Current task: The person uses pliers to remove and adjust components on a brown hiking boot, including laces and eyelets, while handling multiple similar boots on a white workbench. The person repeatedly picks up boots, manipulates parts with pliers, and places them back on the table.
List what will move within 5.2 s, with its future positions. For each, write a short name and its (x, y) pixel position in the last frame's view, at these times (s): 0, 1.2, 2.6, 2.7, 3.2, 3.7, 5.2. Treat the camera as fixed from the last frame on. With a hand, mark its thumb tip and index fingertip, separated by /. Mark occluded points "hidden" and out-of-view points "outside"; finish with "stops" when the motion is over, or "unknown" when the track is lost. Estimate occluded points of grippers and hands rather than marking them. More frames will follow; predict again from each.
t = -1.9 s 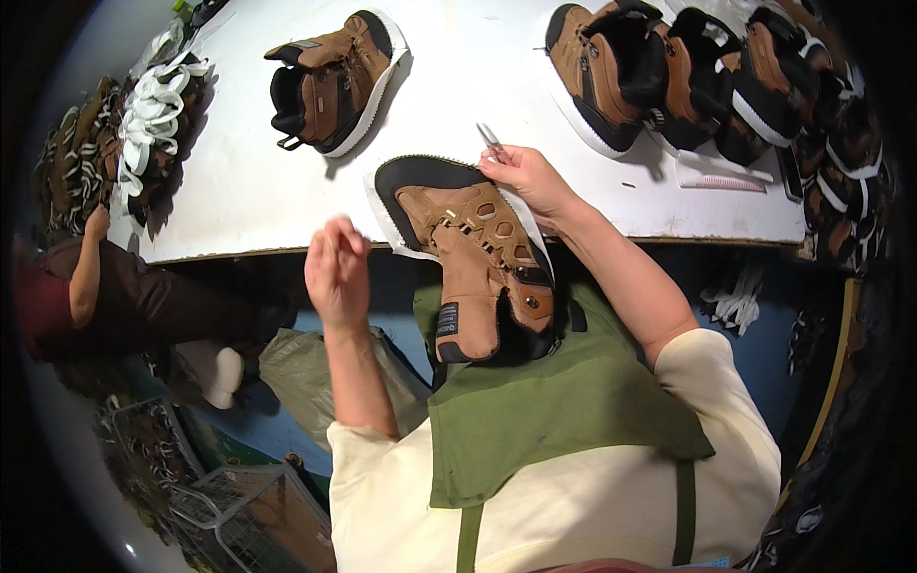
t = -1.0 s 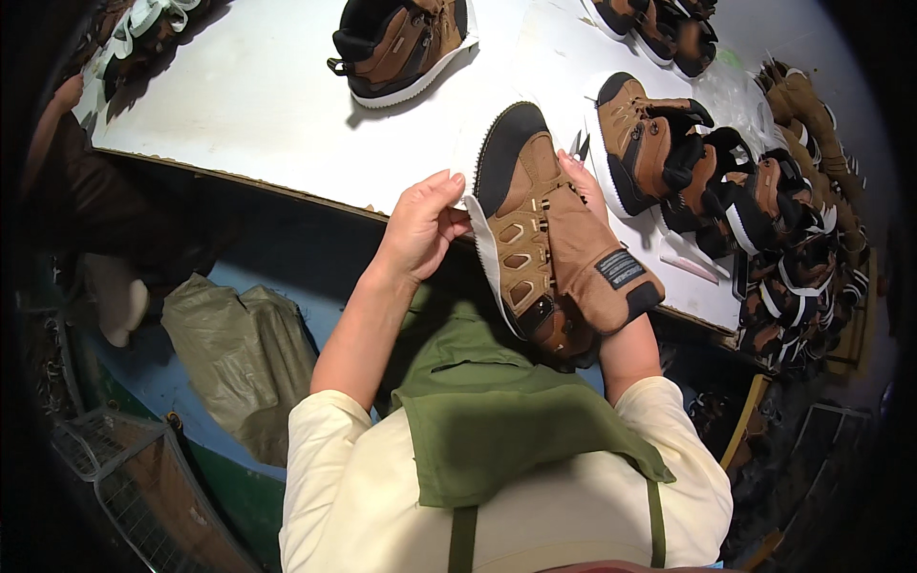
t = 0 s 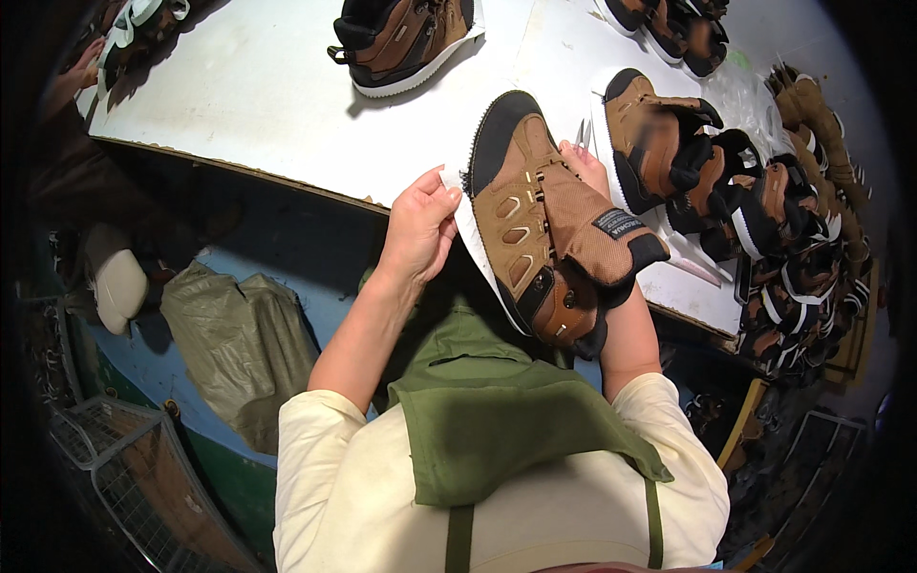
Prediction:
brown hiking boot upper: (542, 222) (561, 227) (506, 231) (503, 232) (511, 235) (511, 234) (492, 235)
pink-handled thread snips: (582, 139) (593, 139) (599, 153) (596, 153) (581, 157) (575, 157) (564, 154)
left hand: (459, 188)/(468, 163) (494, 238)/(508, 226) (442, 179)/(465, 168) (439, 181)/(463, 169) (461, 192)/(469, 183) (505, 176)/(443, 114) (399, 213)/(395, 218)
right hand: (562, 140)/(556, 153) (575, 137)/(565, 147) (575, 149)/(562, 157) (573, 152)/(562, 158) (560, 155)/(550, 170) (553, 156)/(545, 171) (544, 153)/(536, 169)

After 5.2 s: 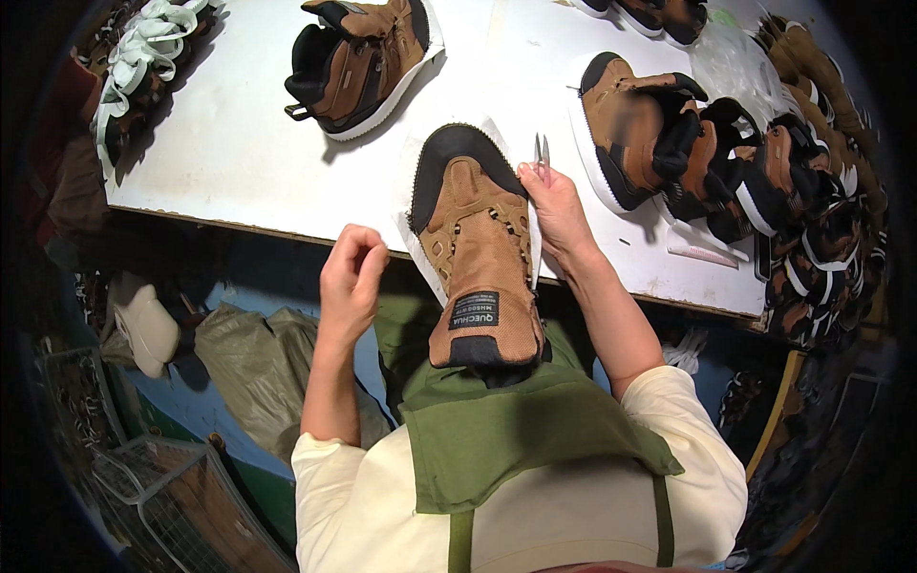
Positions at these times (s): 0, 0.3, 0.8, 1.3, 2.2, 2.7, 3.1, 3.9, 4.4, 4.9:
brown hiking boot upper: (480, 255) (483, 253) (491, 249) (495, 247) (497, 246) (498, 244) (498, 244) (497, 242) (496, 245) (482, 255)
left hand: (383, 250)/(380, 255) (367, 302)/(361, 301) (444, 229)/(440, 204) (471, 209)/(457, 179) (484, 188)/(471, 164) (476, 209)/(476, 191) (478, 208)/(479, 189) (479, 202)/(478, 190) (468, 205)/(467, 191) (423, 247)/(426, 228)
right hand: (521, 164)/(516, 182) (521, 165)/(518, 182) (526, 163)/(518, 178) (523, 162)/(517, 174) (513, 177)/(501, 161) (510, 175)/(502, 169) (509, 174)/(501, 170) (506, 173)/(497, 172) (504, 172)/(497, 171) (507, 165)/(497, 169)

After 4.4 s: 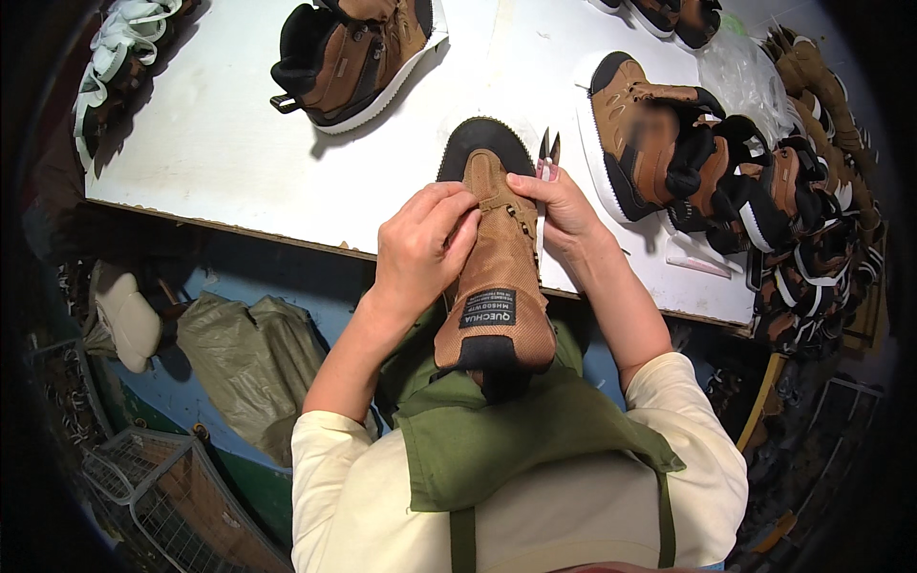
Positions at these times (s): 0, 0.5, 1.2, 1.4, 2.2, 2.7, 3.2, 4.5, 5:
pink-handled thread snips: (546, 160) (551, 161) (566, 163) (559, 221) (567, 193) (549, 200) (546, 205) (550, 206) (542, 207)
left hand: (469, 212)/(469, 198) (419, 257)/(423, 236) (415, 336)/(393, 307) (398, 319)/(369, 286) (440, 192)/(441, 179) (430, 207)/(435, 194) (420, 208)/(418, 203) (364, 239)/(360, 239) (426, 213)/(442, 191)
right hand: (508, 176)/(500, 174) (513, 171)/(500, 173) (530, 177)/(516, 177) (533, 223)/(508, 207) (534, 199)/(511, 191) (516, 215)/(492, 204) (512, 221)/(489, 209) stops

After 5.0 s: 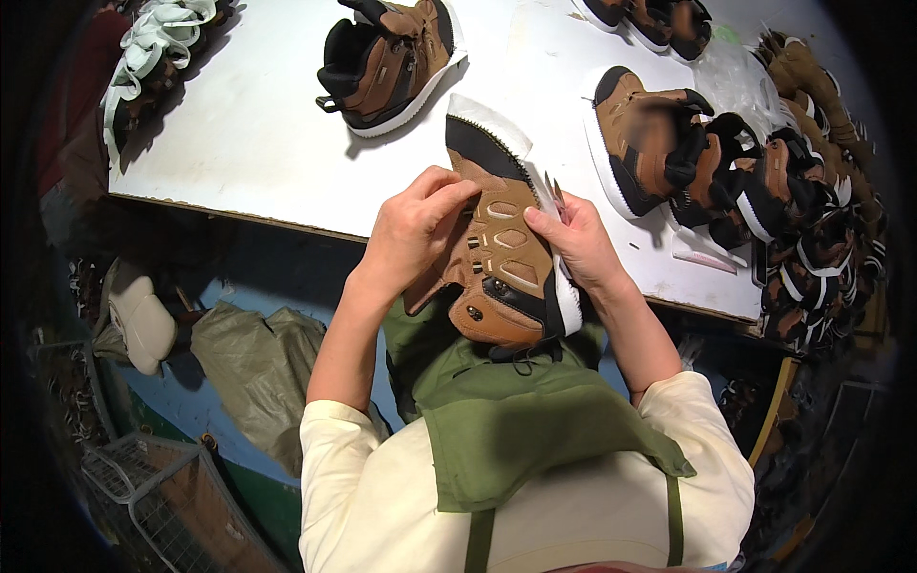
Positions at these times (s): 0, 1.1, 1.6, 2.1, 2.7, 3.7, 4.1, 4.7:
brown hiking boot upper: (504, 236) (493, 241) (493, 241) (499, 241) (502, 251) (543, 234) (544, 229) (537, 215)
pink-handled thread snips: (557, 198) (496, 199) (475, 200) (482, 199) (487, 173) (603, 256) (621, 219) (626, 192)
left hand: (455, 204)/(470, 183) (456, 199)/(452, 190) (458, 200)/(454, 189) unknown
right hand: (529, 210)/(511, 202) (503, 217)/(518, 198) (505, 210)/(506, 203) (495, 208)/(510, 199) (488, 191)/(505, 173) (570, 255)/(590, 208) (600, 222)/(592, 231) (598, 195)/(587, 180)

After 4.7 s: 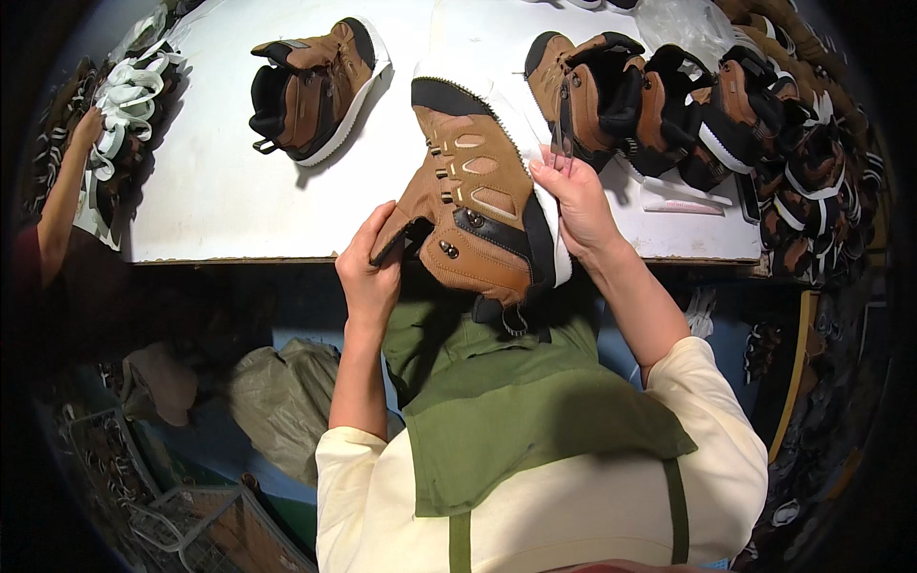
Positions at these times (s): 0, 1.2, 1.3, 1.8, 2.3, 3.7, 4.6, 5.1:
brown hiking boot upper: (476, 201) (463, 192) (464, 191) (470, 193) (470, 196) (395, 160) (409, 65) (435, 66)
pink-handled thread snips: (562, 155) (542, 143) (543, 143) (541, 159) (543, 185) (499, 125) (519, 90) (520, 130)
left hand: (395, 237)/(389, 203) (391, 226)/(378, 198) (391, 227)/(379, 198) (392, 230)/(381, 200) (391, 228)/(379, 200) (324, 178)/(333, 168) (373, 129)/(404, 122) (384, 120)/(410, 114)
right hand: (532, 165)/(519, 154) (518, 150)/(509, 151) (520, 151)/(510, 154) (515, 167)/(504, 162) (523, 201)/(525, 196) (469, 146)/(486, 158) (495, 102)/(504, 109) (512, 122)/(512, 128)

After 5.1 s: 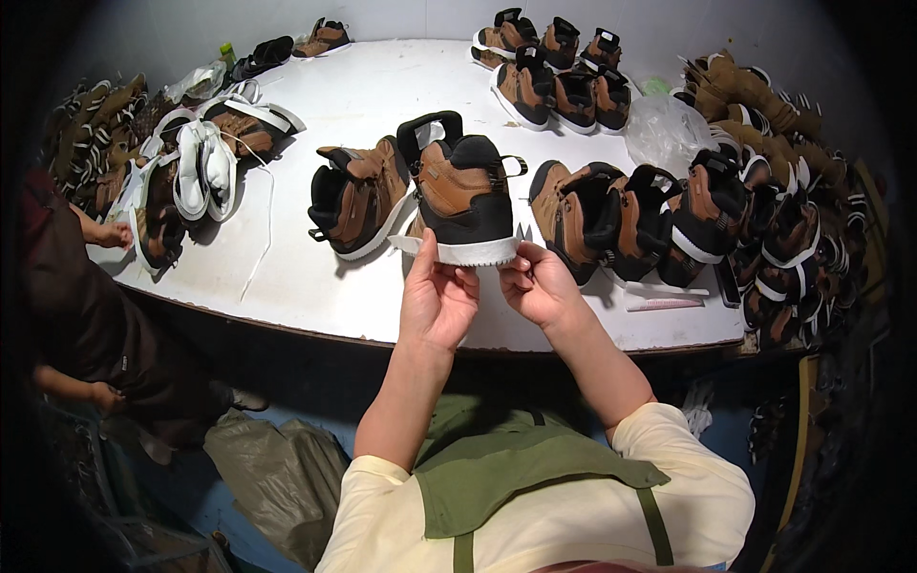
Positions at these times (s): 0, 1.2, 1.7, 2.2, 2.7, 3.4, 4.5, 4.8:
brown hiking boot upper: (461, 193) (472, 270) (465, 301) (453, 305) stops
pink-handled thread snips: (521, 246) (577, 295) (542, 292) (533, 311) (537, 312) (534, 311) (532, 341) (531, 350)
left hand: (422, 232)/(441, 230) (476, 302)/(471, 292) (464, 341)/(459, 330) (430, 337)/(413, 320) (415, 337)/(423, 327) (409, 340)/(418, 317) (410, 351)/(416, 330) (408, 337)/(410, 323)
right hand: (516, 240)/(516, 245) (561, 296)/(548, 290) (515, 307)/(508, 292) (504, 330)/(497, 305) (508, 331)/(502, 307) (508, 327)/(500, 305) (503, 360)/(502, 322) (502, 369)/(502, 330)

